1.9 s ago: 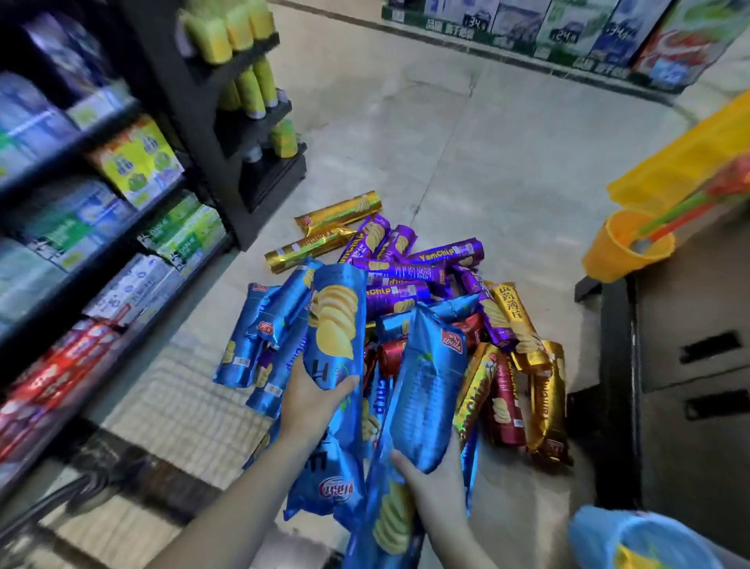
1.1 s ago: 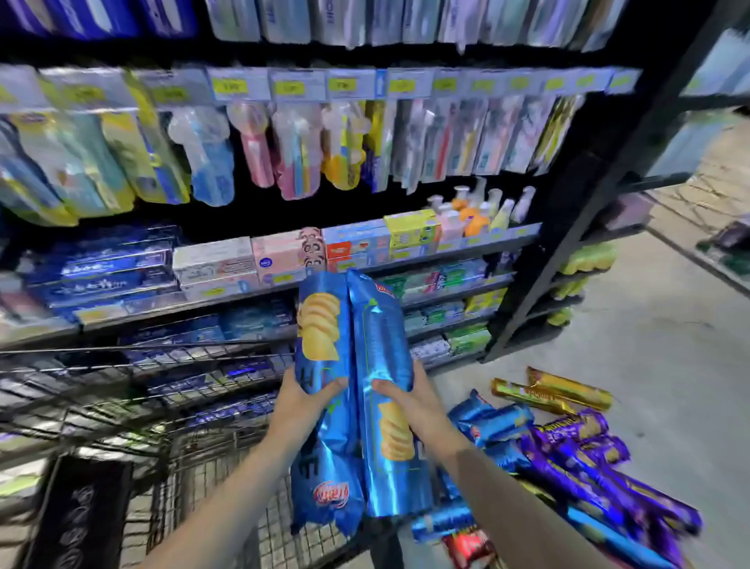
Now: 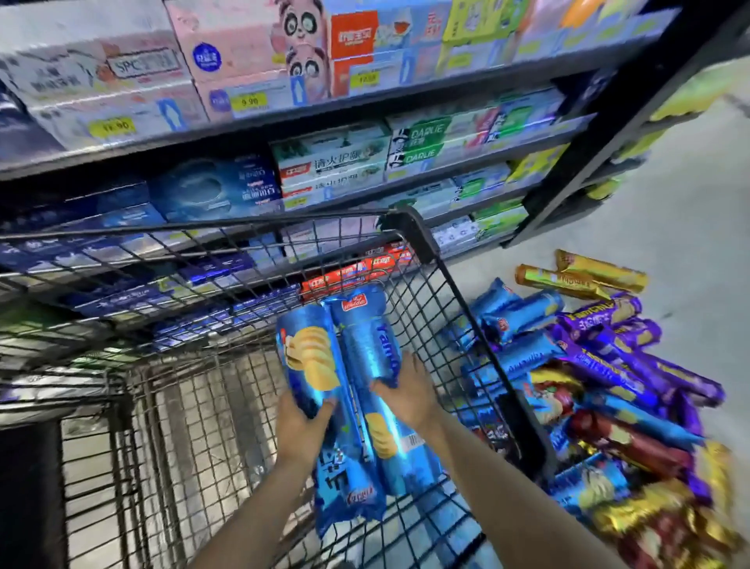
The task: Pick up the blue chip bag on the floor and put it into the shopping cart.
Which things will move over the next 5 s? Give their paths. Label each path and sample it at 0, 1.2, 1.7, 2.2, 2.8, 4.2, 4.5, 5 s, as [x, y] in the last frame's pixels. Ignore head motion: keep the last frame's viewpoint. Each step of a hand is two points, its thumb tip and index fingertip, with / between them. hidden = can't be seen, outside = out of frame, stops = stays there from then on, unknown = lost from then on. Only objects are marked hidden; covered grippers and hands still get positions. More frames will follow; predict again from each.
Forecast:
blue chip bag: [516, 361] [516, 361] [516, 363] [585, 344] [745, 61] [187, 470] [211, 520] hidden
blue chip bag: [510, 411] [510, 411] [488, 402] [606, 402] outside [255, 442] [274, 478] [274, 478]
left hand: [336, 397]/[313, 386] [544, 385]/[527, 361] [512, 378]/[494, 354] [594, 357]/[564, 352] [638, 143]/[581, 176] [218, 447]/[184, 447] [309, 324]/[269, 274] [720, 343]/[693, 289]
right hand: [367, 382]/[395, 356] [534, 421]/[546, 424] [494, 391]/[505, 404] [617, 379]/[619, 384] [744, 94]/[673, 114] [250, 380]/[273, 357] [354, 318]/[356, 297] outside

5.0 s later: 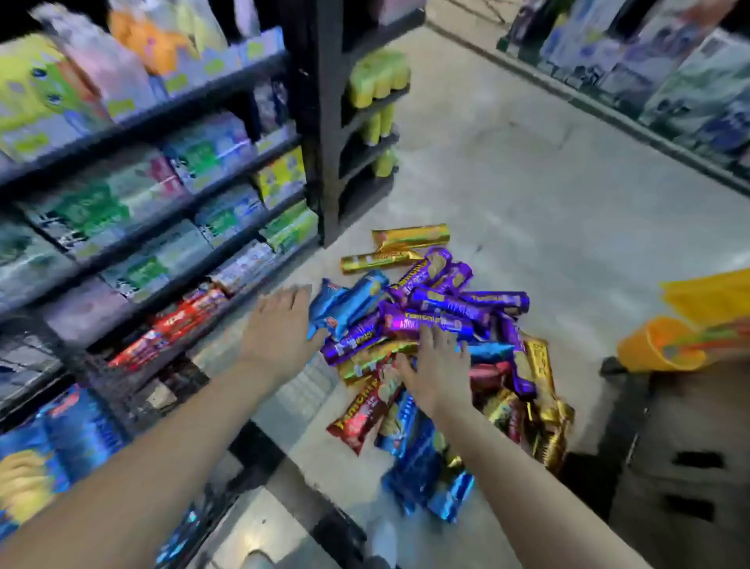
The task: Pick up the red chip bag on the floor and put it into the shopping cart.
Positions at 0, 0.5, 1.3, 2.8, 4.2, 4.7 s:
red chip bag: [367, 408] [367, 408] [377, 405] outside outside outside
red chip bag: [484, 375] [484, 375] [469, 382] outside outside outside
left hand: [327, 325]/[305, 285] [390, 413]/[377, 381] [386, 407]/[369, 383] outside outside [386, 354]/[360, 313]
right hand: [400, 351]/[423, 321] [443, 410]/[466, 410] [461, 368]/[478, 386] outside outside [455, 395]/[484, 368]

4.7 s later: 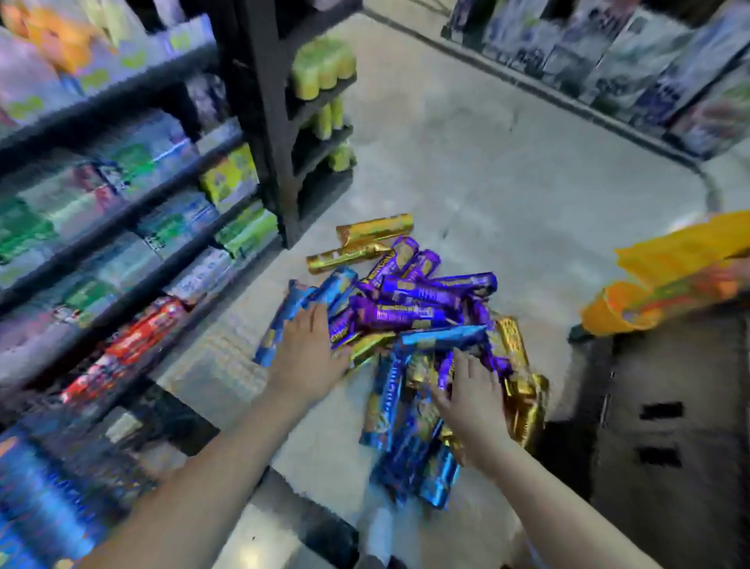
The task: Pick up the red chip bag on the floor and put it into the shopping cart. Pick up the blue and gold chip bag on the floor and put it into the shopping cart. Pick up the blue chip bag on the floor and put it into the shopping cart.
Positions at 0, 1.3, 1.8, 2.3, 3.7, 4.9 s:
blue chip bag: [408, 446] [422, 431] [398, 372] outside outside hidden
gold chip bag: hidden [476, 424] [459, 371] [88, 388] [39, 517] hidden
left hand: [353, 347]/[322, 308] [438, 426]/[412, 400] [431, 350]/[387, 339] outside outside [401, 416]/[380, 392]
right hand: [428, 379]/[455, 349] [465, 410]/[486, 407] [447, 364]/[475, 346] outside/[41, 332] outside/[26, 449] [438, 437]/[460, 438]

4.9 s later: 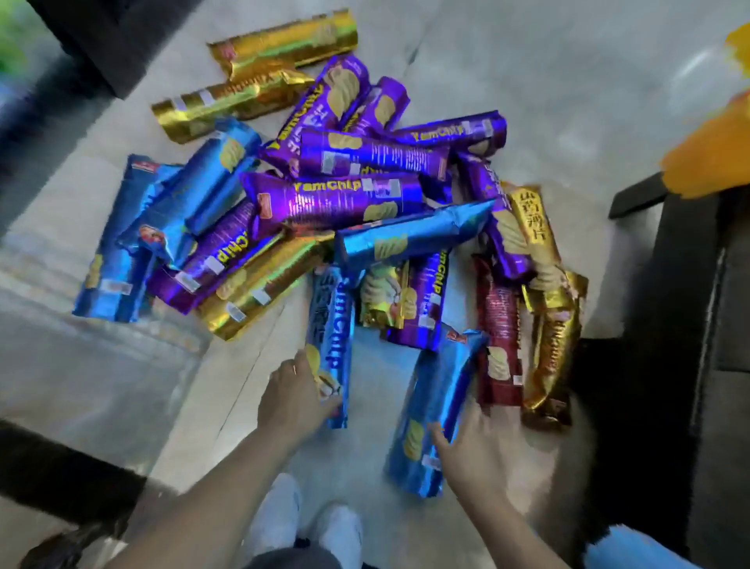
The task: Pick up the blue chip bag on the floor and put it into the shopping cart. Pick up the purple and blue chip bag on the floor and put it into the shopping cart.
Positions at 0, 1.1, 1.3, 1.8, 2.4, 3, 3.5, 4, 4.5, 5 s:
blue chip bag: [332, 346] outside hidden hidden hidden hidden hidden hidden hidden hidden
blue chip bag: [436, 411] [419, 448] hidden hidden hidden hidden hidden hidden hidden hidden
right hand: [417, 420]/[456, 409] [281, 456]/[440, 352] unknown

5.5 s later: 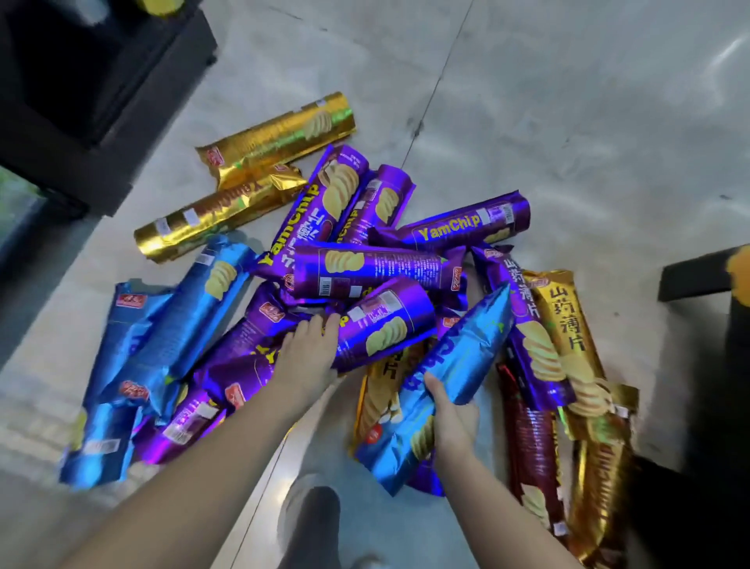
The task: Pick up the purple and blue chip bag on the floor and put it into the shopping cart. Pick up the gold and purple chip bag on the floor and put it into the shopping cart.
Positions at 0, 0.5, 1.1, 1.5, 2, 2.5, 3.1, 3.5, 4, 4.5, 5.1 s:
gold chip bag: [380, 399] [380, 399] [380, 399] [380, 399] [380, 399] [380, 399] [380, 399] [380, 399] [380, 399] [399, 392] hidden
purple chip bag: [428, 479] [428, 479] [428, 479] [428, 479] [428, 479] [428, 479] [428, 479] [428, 479] [428, 479] [445, 408] hidden

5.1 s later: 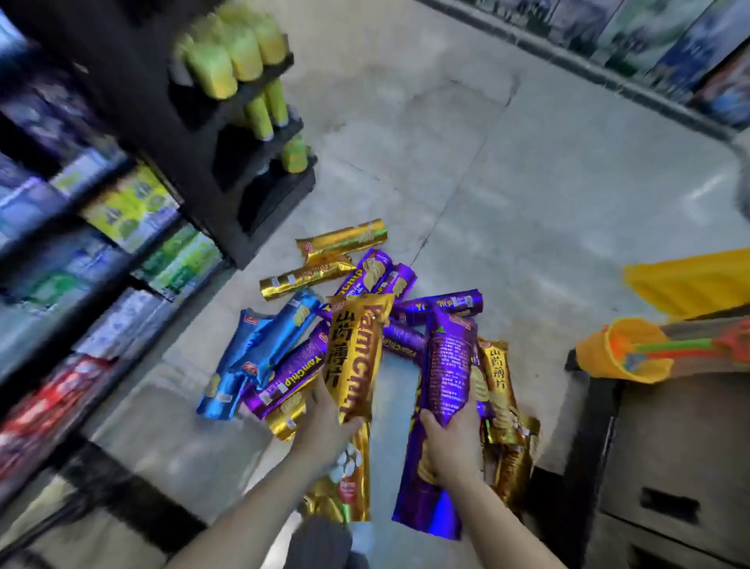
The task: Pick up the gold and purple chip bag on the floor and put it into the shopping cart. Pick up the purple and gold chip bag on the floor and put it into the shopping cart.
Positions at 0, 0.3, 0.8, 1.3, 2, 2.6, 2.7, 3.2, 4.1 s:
gold chip bag: [348, 405] [61, 470] hidden hidden outside hidden hidden hidden hidden
purple chip bag: [438, 422] [245, 414] hidden hidden outside hidden hidden hidden hidden
left hand: [363, 414]/[316, 366] [107, 481]/[30, 402] unknown
right hand: [418, 411]/[462, 390] [217, 416]/[281, 365] unknown

